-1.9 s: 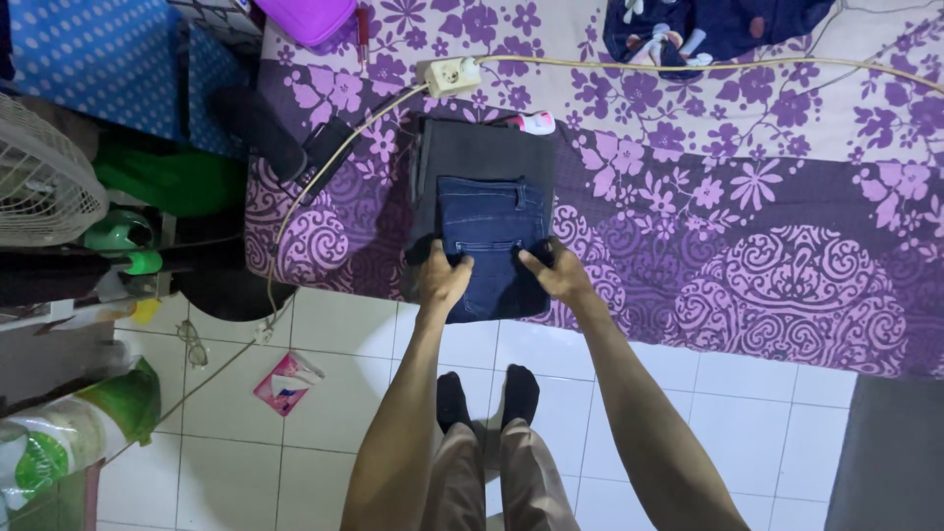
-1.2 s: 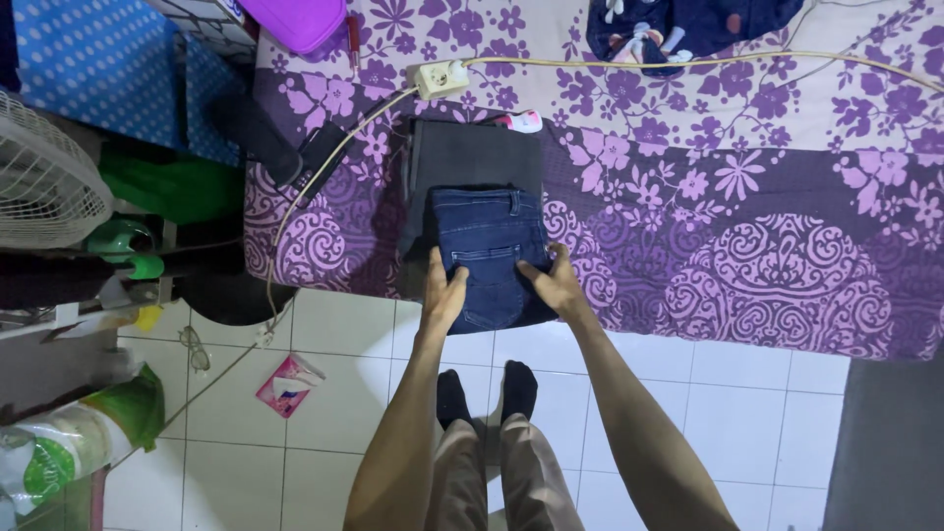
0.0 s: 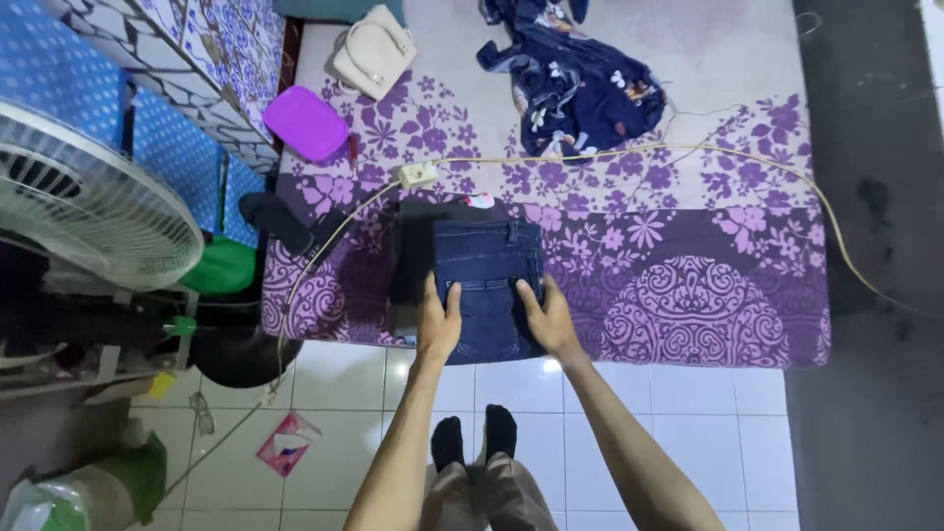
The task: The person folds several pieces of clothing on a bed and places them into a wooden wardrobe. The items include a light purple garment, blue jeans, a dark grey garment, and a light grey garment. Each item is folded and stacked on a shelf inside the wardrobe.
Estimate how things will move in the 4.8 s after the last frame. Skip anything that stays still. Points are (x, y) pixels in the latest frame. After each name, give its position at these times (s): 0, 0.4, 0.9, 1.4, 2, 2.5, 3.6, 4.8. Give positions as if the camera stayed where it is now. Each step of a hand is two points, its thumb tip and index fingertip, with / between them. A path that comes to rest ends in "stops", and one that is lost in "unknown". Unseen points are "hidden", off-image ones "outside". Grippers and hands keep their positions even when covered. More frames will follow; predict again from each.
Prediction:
folded blue jeans: (490, 291) (501, 286) (536, 314) (620, 361) (814, 426) outside outside outside
left hand: (456, 281)/(434, 267) (466, 283)/(436, 257) (489, 301)/(456, 260) (566, 329)/(532, 275) (756, 384)/(719, 313) outside/(925, 376) outside outside
right hand: (514, 275)/(526, 274) (547, 286)/(577, 246) (599, 327)/(640, 275) (704, 396)/(762, 343) (932, 494)/outside outside outside outside

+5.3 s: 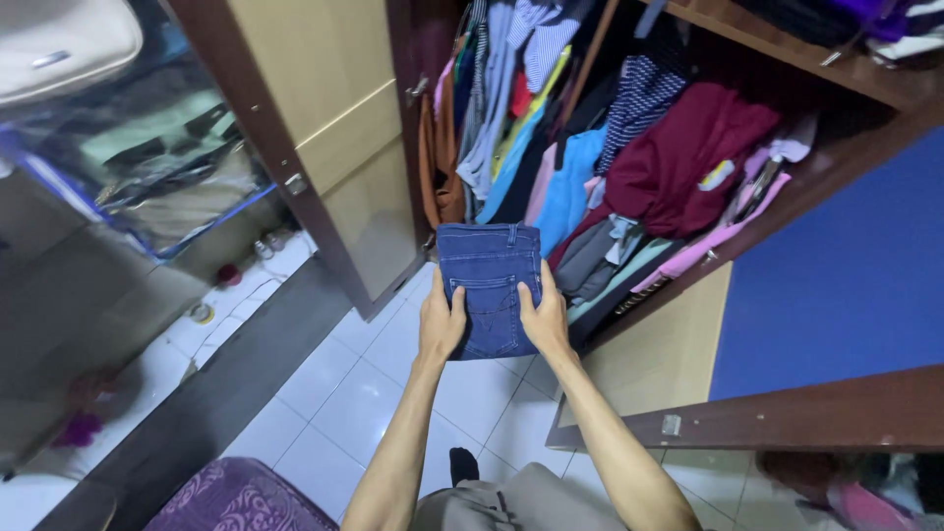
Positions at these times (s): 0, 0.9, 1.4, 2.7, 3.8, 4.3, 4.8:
folded blue jeans: (488, 291) (589, 221) (624, 156) outside outside outside outside
left hand: (464, 283)/(443, 259) (552, 222)/(541, 178) (581, 159)/(577, 104) (675, 2)/outside outside outside outside
right hand: (520, 285)/(540, 258) (617, 239)/(658, 211) (638, 208)/(704, 178) (771, 59)/outside outside outside outside

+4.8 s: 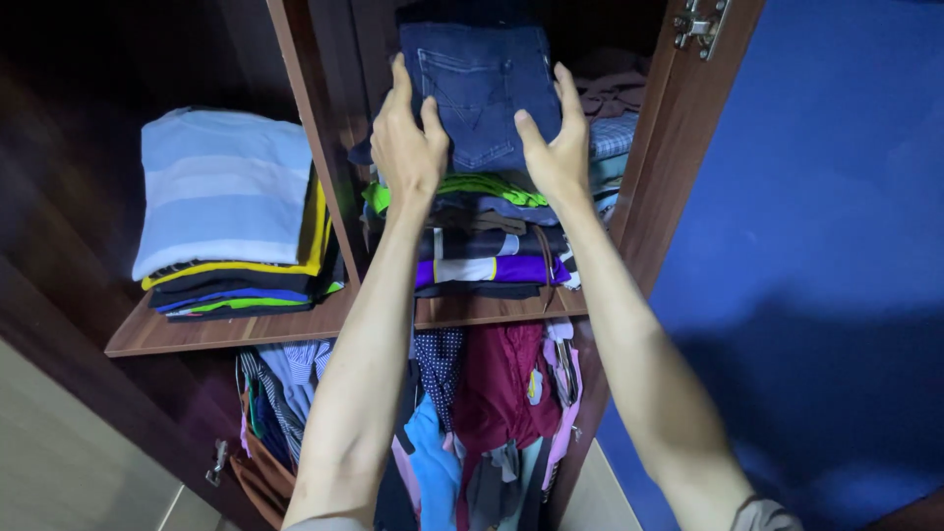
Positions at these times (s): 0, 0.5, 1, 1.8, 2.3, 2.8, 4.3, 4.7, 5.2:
folded blue jeans: (478, 91) (465, 87) (474, 65) (482, 74) (482, 78) (475, 88) hidden hidden hidden
left hand: (428, 103)/(397, 53) (418, 67)/(389, 56) (435, 62)/(402, 22) (458, 93)/(456, 80) (444, 88)/(451, 75) (454, 149)/(444, 91) (483, 277)/(450, 239) (471, 327)/(440, 288) (441, 392)/(409, 350)
right hand: (524, 111)/(559, 63) (483, 131)/(512, 73) (494, 98)/(510, 67) (511, 104)/(523, 88) (528, 101)/(519, 90) (513, 153)/(514, 119) (523, 270)/(534, 244) (523, 315)/(534, 288) (503, 374)/(513, 345)

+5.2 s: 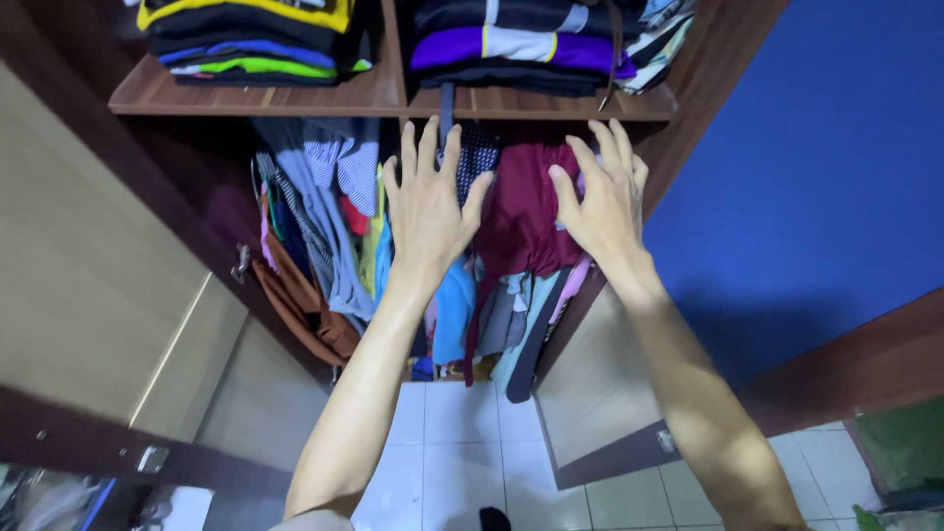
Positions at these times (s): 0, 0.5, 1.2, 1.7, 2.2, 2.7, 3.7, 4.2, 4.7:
stack of folded shirts with light blue striped top: (251, 30) (251, 30) (251, 30) (251, 30) (251, 30) (293, 42) (270, 39) stops
left hand: (489, 176)/(456, 130) (427, 199)/(391, 159) (330, 131)/(279, 82) (266, 86)/(204, 24) unknown
right hand: (555, 170)/(569, 141) (498, 186)/(512, 156) (399, 128)/(400, 74) (325, 84)/(321, 23) (318, 63)/(326, 15) (318, 81)/outside (304, 74)/outside (301, 84)/outside (314, 73)/outside

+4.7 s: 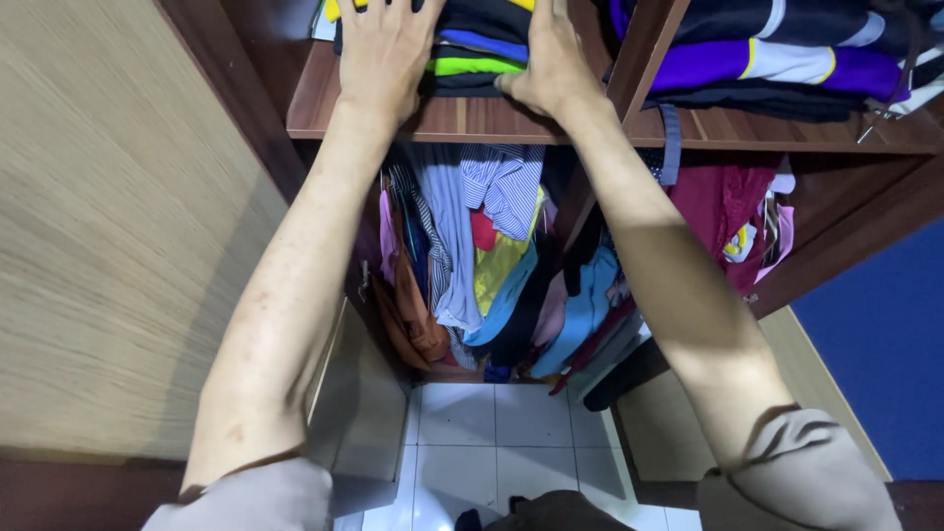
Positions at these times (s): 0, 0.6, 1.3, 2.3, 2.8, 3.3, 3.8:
stack of folded shirts with light blue striped top: (445, 35) (449, 27) (425, 41) (413, 50) (415, 79) stops
left hand: (394, 71)/outside (394, 37)/outside (364, 65)/outside (408, 64)/(379, 4) (428, 68)/(406, 18) (473, 100)/(441, 50) (514, 165)/(475, 121)
right hand: (493, 84)/outside (500, 83)/outside (483, 84)/outside (463, 88)/(484, 3) (497, 111)/(514, 28) (535, 133)/(555, 85) (598, 190)/(623, 141)

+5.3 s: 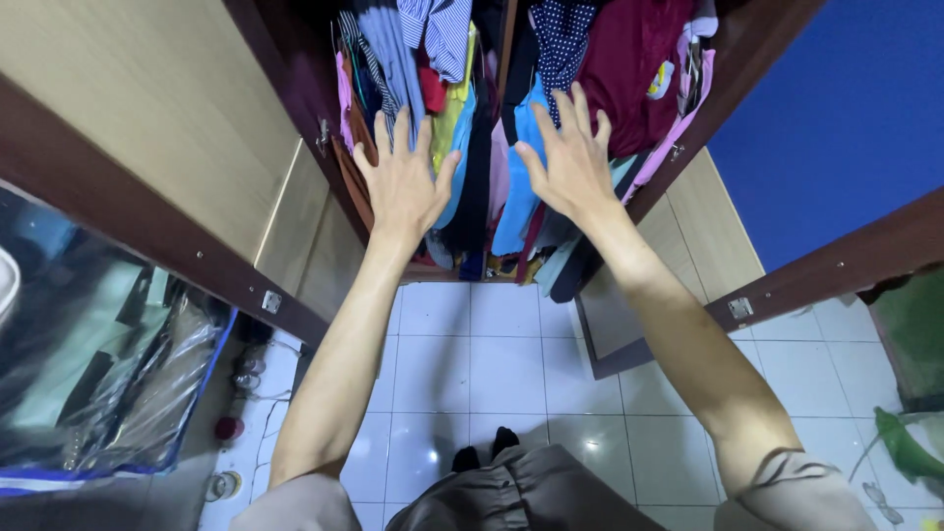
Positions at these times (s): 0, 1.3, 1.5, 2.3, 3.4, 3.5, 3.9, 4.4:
left hand: (457, 152)/(426, 116) (405, 214)/(360, 198) (400, 235)/(352, 226) (399, 378)/(341, 386) outside outside outside outside
right hand: (521, 143)/(535, 104) (465, 165)/(458, 122) (453, 184)/(441, 142) (435, 308)/(409, 269) outside/(432, 516) outside outside outside

